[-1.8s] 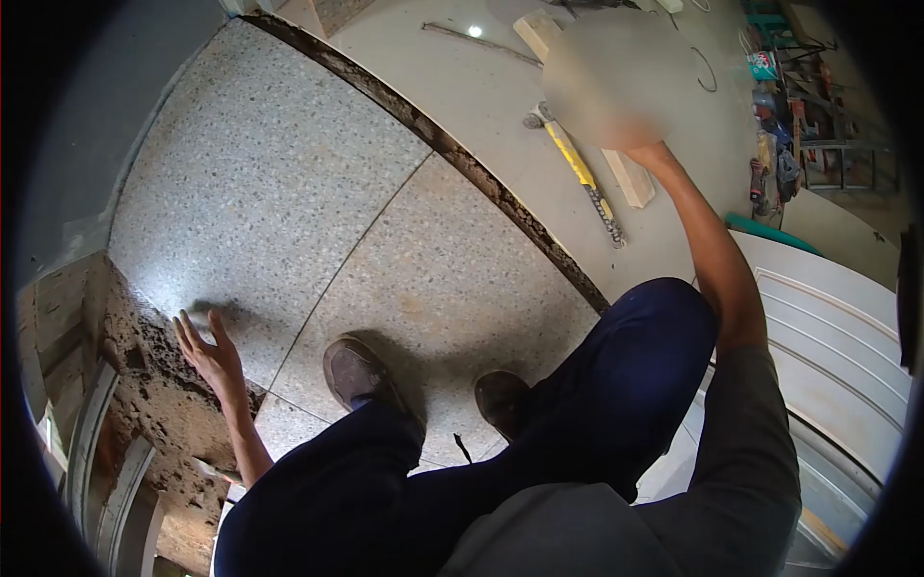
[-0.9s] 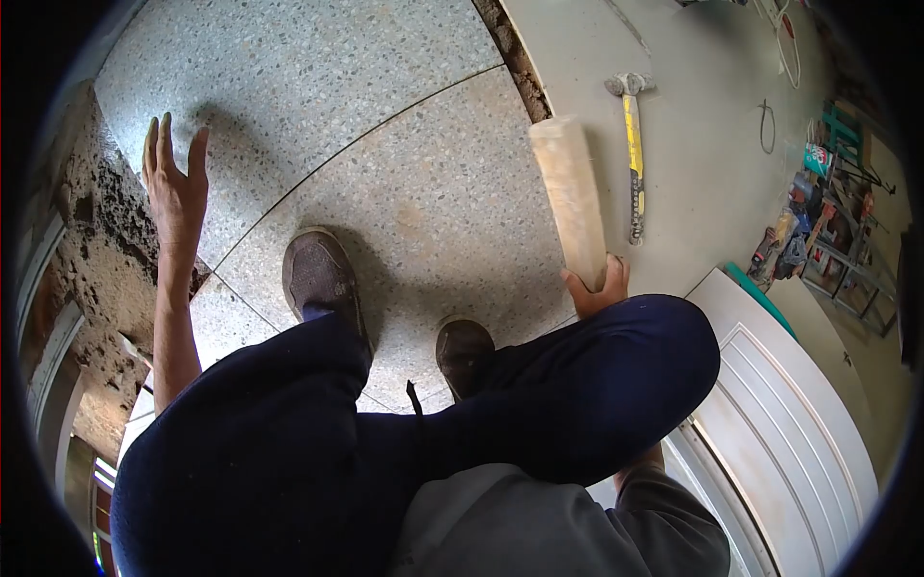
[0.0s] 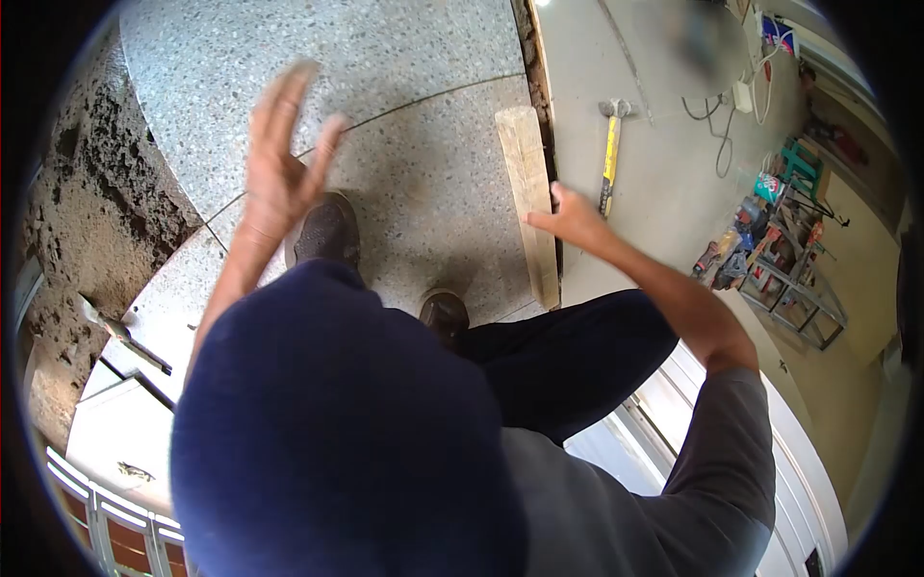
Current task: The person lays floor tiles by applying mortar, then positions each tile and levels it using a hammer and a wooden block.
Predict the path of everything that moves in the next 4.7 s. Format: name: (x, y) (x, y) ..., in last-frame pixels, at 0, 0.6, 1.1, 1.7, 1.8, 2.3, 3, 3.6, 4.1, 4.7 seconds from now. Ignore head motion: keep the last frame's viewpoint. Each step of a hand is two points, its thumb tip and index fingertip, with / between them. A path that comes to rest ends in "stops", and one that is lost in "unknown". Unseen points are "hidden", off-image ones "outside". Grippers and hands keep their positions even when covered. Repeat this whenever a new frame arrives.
wooden block: (531, 202) (520, 170) (517, 154) (516, 125) (516, 125) (502, 55) (489, 16) outside outside outside
left hand: (342, 122)/(317, 67) (358, 185)/(351, 144) unknown
right hand: (529, 215)/(553, 190) (515, 164)/(539, 165) (523, 193)/(549, 194) (526, 206)/(554, 204) (524, 205)/(550, 203) (513, 144)/(542, 136) (513, 136)/(536, 134) (508, 143)/(535, 142) (504, 121)/(530, 116) (499, 118)/(525, 114)

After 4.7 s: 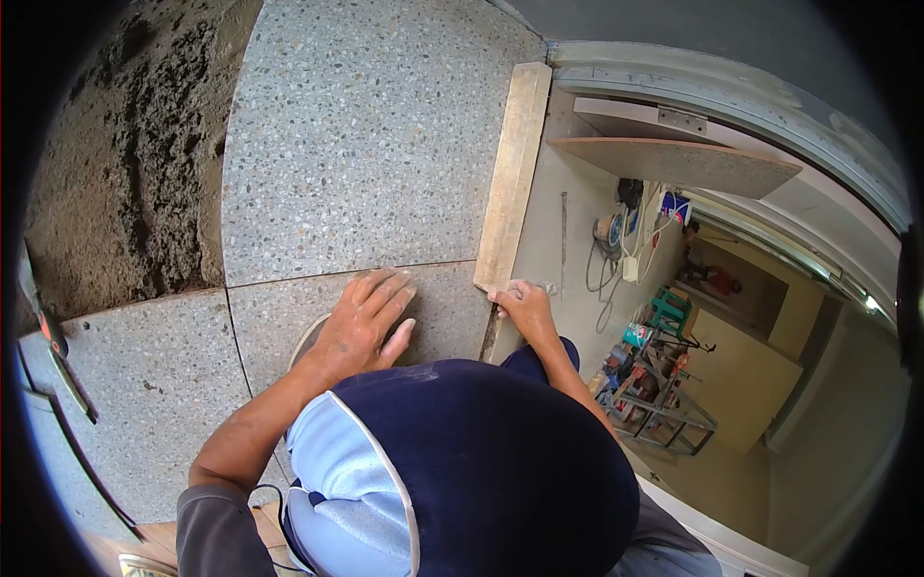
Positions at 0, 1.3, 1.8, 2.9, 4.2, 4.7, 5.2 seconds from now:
wooden block: (513, 175) (514, 177) (512, 176) (513, 176) (522, 196) (504, 243) (304, 350)
left hand: (408, 326)/(410, 292) (402, 323)/(408, 288) (404, 323)/(407, 289) (405, 325)/(407, 291) (412, 360)/(395, 334) (370, 448)/(359, 431) (328, 428)/(289, 400)
right hand: (493, 295)/(504, 294) (494, 284)/(513, 277) (495, 283)/(512, 287) (494, 277)/(511, 281) (508, 247)/(509, 245) (490, 280)/(486, 277) (319, 414)/(331, 400)

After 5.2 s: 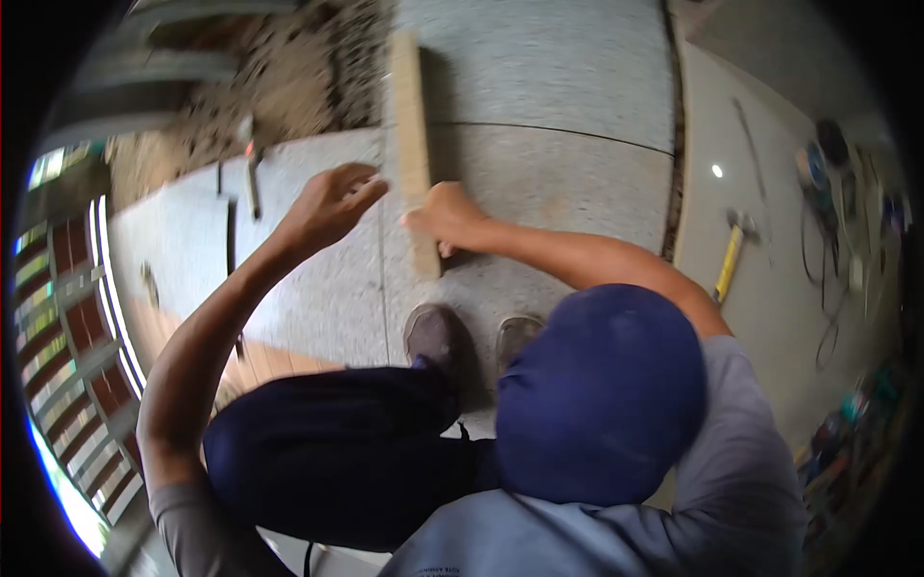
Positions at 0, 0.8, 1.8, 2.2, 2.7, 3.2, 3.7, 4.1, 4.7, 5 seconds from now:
wooden block: (413, 151) (404, 139) (433, 85) (427, 63) (422, 43) (423, 45) (399, 150) (406, 135) (411, 107) (415, 96)
left hand: (386, 187)/(376, 171) (418, 159)/(387, 155) (449, 106)/(412, 103) (430, 106)/(408, 97) (420, 102)/(393, 82) (418, 94)/(396, 89) (412, 229)/(385, 235) (411, 198)/(394, 206) (416, 155)/(392, 166) (422, 140)/(393, 148)
right hand: (410, 219)/(436, 229) (761, 324)/(774, 326) stops

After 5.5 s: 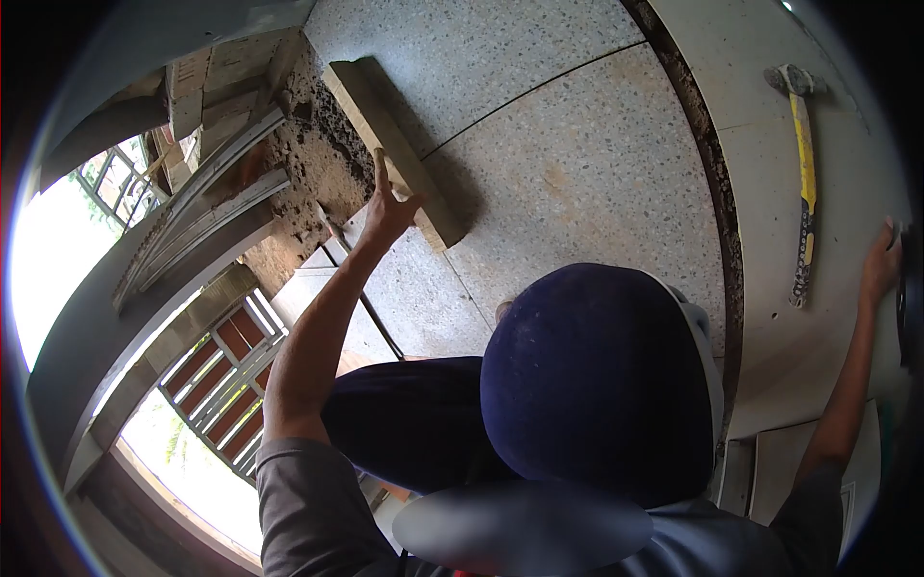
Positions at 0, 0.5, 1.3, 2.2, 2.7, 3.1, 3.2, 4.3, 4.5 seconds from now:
wooden block: (388, 150) (378, 130) (364, 111) (347, 90) (341, 78) (340, 75) (339, 76) (343, 95) (340, 88)
left hand: (425, 196)/(378, 152) (407, 172)/(363, 129) (413, 181)/(368, 156) (391, 148)/(354, 128) (379, 134)/(346, 118) (375, 129)/(343, 114) (375, 129)/(344, 115) (387, 150)/(354, 133) (379, 138)/(348, 123)

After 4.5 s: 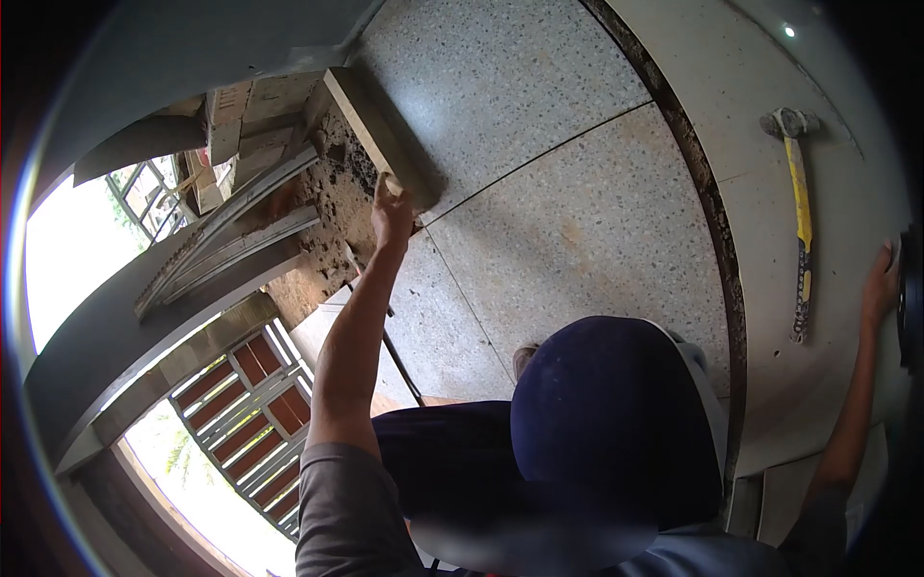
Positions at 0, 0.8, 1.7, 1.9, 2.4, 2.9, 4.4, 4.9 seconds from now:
wooden block: (375, 137) (410, 193) (419, 209) (469, 198) (775, 161) (872, 246) (876, 225) (876, 225)
left hand: (410, 188)/(382, 171) (460, 265)/(425, 241) (419, 276)/(401, 256) (461, 279)/(440, 255) (476, 286)/(478, 260) (416, 259)/(416, 253) (462, 246)/(433, 223) (461, 244)/(439, 214)

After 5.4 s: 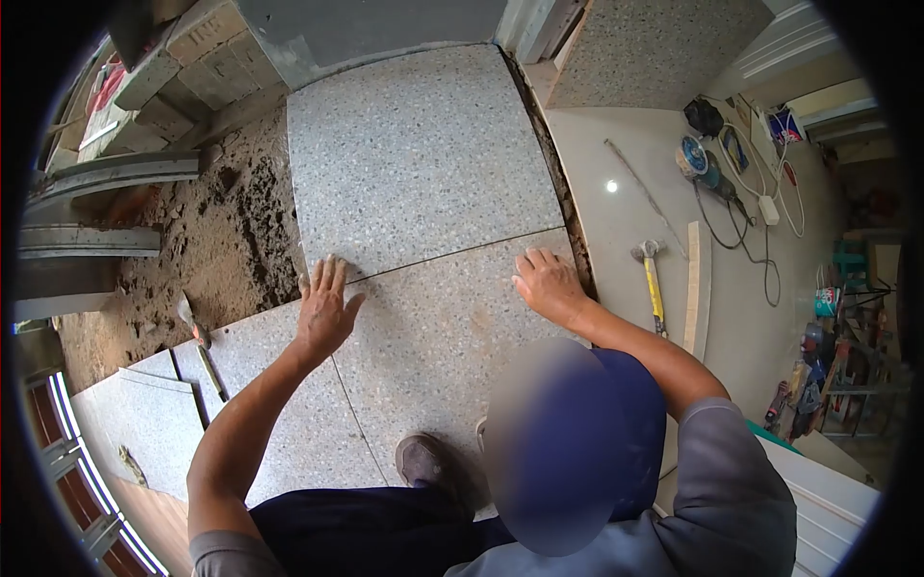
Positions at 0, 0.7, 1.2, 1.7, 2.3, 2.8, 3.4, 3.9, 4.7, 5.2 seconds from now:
left hand: (361, 297)/(341, 261) (310, 340)/(290, 309) outside unknown
right hand: (518, 282)/(525, 268) (566, 340)/(571, 327) (748, 530)/(747, 505) unknown

